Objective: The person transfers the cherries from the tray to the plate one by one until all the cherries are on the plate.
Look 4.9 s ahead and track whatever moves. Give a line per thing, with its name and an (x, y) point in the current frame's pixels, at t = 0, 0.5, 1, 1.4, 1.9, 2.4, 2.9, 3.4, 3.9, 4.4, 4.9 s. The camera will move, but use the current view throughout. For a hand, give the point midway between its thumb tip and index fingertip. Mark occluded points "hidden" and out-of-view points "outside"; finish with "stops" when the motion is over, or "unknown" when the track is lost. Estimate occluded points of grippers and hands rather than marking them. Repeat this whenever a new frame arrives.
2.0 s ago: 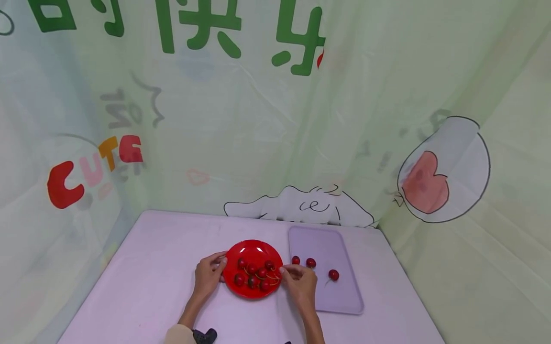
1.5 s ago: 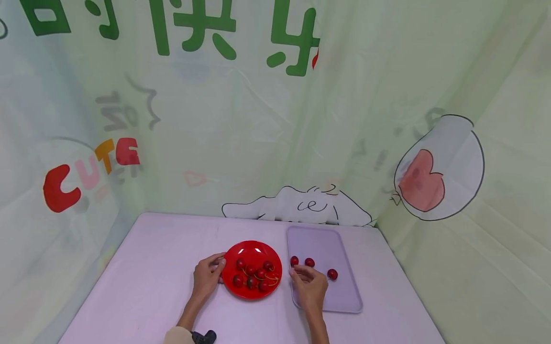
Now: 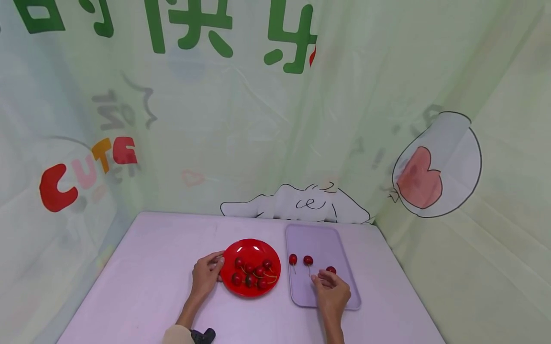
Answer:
red cherry with stem: (331, 270) (331, 270) (331, 270) (331, 270) (331, 270) (329, 270) (326, 269) (325, 270) (320, 273) (317, 271) (310, 271)
right hand: (329, 273) (333, 275) (334, 277) (335, 278) (336, 278) (337, 278) (342, 278) (342, 275) (341, 272) (339, 270) (333, 268)

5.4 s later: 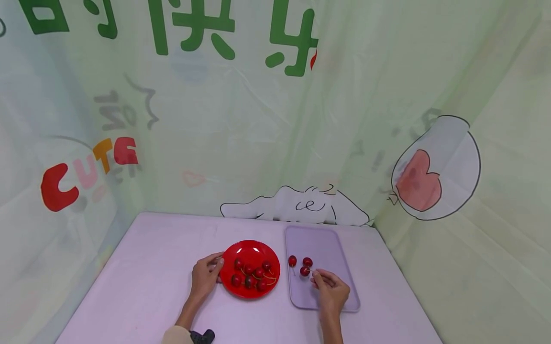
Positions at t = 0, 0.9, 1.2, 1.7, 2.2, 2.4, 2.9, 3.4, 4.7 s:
red cherry with stem: (305, 271) (294, 268) (291, 268) (285, 267) (280, 265) (278, 264) (272, 264) (266, 263) (258, 263)
right hand: (327, 269) (318, 266) (316, 265) (310, 265) (305, 265) (303, 264) (296, 263) (292, 261) (277, 262)

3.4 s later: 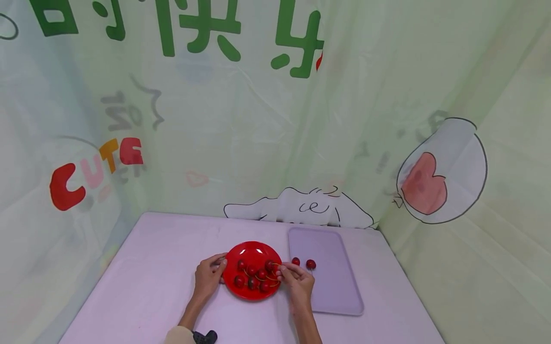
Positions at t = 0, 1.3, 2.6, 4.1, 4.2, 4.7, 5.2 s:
right hand: (295, 263) (281, 263) (284, 267) (320, 267) (322, 268) stops

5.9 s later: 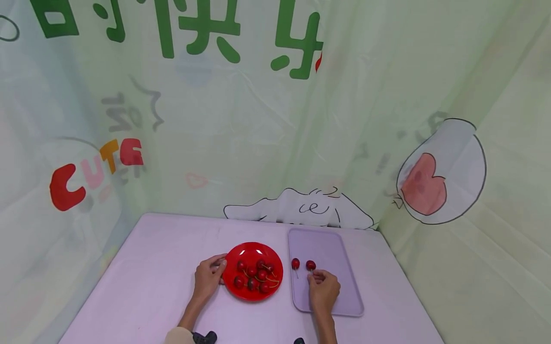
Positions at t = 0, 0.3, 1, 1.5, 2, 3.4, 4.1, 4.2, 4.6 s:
red cherry with stem: (311, 265) (311, 265) (311, 266) (311, 266) (312, 265) (303, 261) (294, 259) (292, 259) (287, 258)
right hand: (324, 272) (324, 273) (326, 272) (327, 273) (327, 273) (319, 268) (310, 267) (309, 267) (304, 266)

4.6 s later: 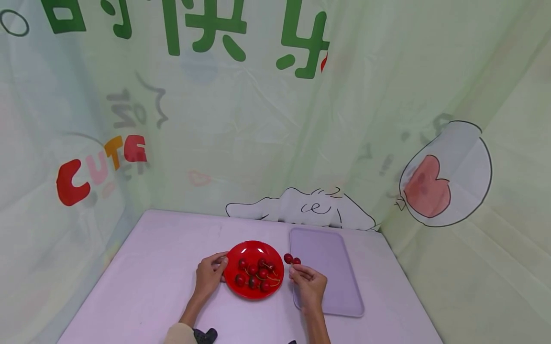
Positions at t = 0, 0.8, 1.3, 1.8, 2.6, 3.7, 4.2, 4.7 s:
red cherry with stem: (288, 258) (277, 257) (269, 256) (264, 257) (258, 256) (253, 259) stops
right hand: (306, 266) (295, 265) (286, 263) (280, 261) (274, 260) (267, 261) stops

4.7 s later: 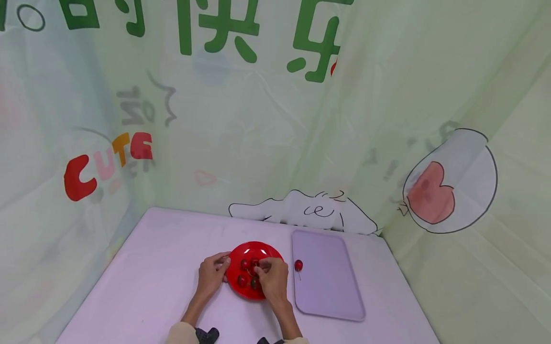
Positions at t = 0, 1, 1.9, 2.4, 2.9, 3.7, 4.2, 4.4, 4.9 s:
right hand: (270, 263) (297, 263) (313, 268) (314, 270) (313, 272) (313, 274) (316, 272) stops

